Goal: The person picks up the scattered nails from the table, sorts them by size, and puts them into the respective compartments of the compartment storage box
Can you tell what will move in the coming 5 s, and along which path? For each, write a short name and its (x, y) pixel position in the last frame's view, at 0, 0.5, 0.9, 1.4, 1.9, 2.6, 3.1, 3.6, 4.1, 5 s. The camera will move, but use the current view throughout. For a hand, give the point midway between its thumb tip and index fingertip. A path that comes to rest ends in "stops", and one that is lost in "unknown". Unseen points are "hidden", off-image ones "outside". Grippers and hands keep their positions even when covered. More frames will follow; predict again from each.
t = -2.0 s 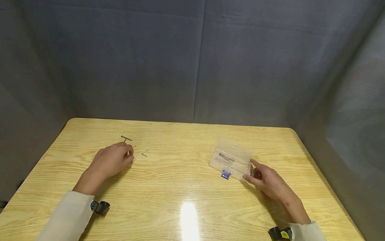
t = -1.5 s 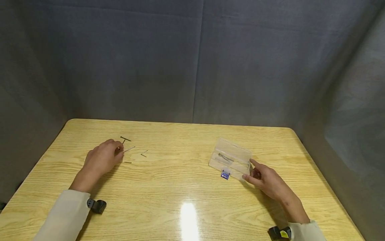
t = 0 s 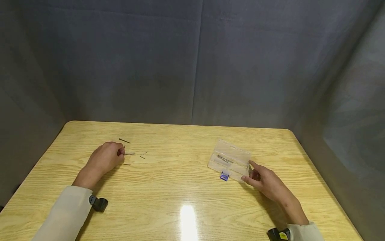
long silver nail: (129, 154) (127, 156) (124, 156) (125, 155) (139, 155) (173, 161) (198, 162) (212, 163) (219, 163) (218, 164)
left hand: (127, 154) (125, 157) (124, 156) (126, 155) (138, 154) (169, 158) (192, 159) (204, 157) (211, 157) (204, 159)

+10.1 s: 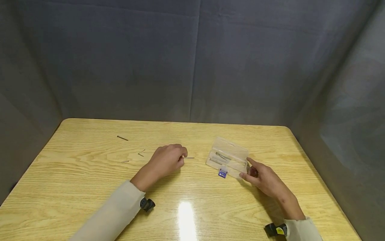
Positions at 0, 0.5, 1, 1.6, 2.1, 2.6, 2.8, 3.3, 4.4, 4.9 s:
long steel nail: (188, 158) (200, 159) (211, 160) (218, 162) hidden hidden hidden hidden hidden hidden
left hand: (185, 155) (196, 156) (206, 155) (213, 154) (207, 156) (197, 157) (192, 157) (176, 151) (139, 140) (134, 137)

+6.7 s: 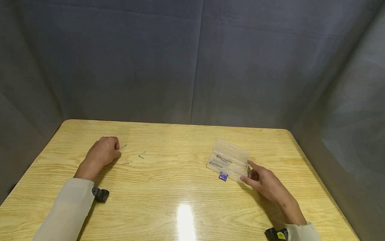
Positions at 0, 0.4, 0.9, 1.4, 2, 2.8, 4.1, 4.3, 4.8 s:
long dark nail: (123, 147) (125, 148) (132, 150) (150, 151) (170, 157) (199, 160) (222, 160) (223, 160) hidden
left hand: (122, 150) (125, 150) (132, 150) (147, 154) (167, 157) (192, 160) (214, 157) (215, 158) (207, 160)

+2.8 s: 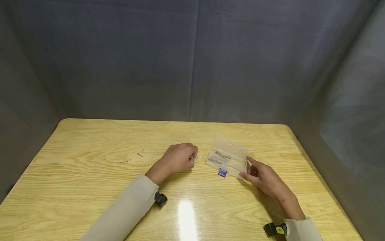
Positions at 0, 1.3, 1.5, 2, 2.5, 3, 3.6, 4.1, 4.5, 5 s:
long dark nail: (198, 157) (222, 157) (222, 157) hidden hidden hidden hidden hidden hidden hidden
left hand: (192, 157) (213, 154) (214, 155) (207, 157) (192, 158) (175, 160) (154, 158) (135, 158) (129, 160) (128, 161)

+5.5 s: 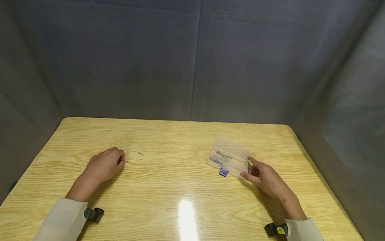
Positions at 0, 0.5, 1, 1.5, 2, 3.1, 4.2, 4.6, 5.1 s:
small thin nail: (126, 161) (126, 161) (126, 161) (127, 162) (129, 162) (152, 161) (189, 161) (204, 161) (215, 162)
left hand: (127, 160) (127, 161) (128, 162) (128, 162) (130, 162) (154, 158) (188, 158) (201, 159) (208, 160)

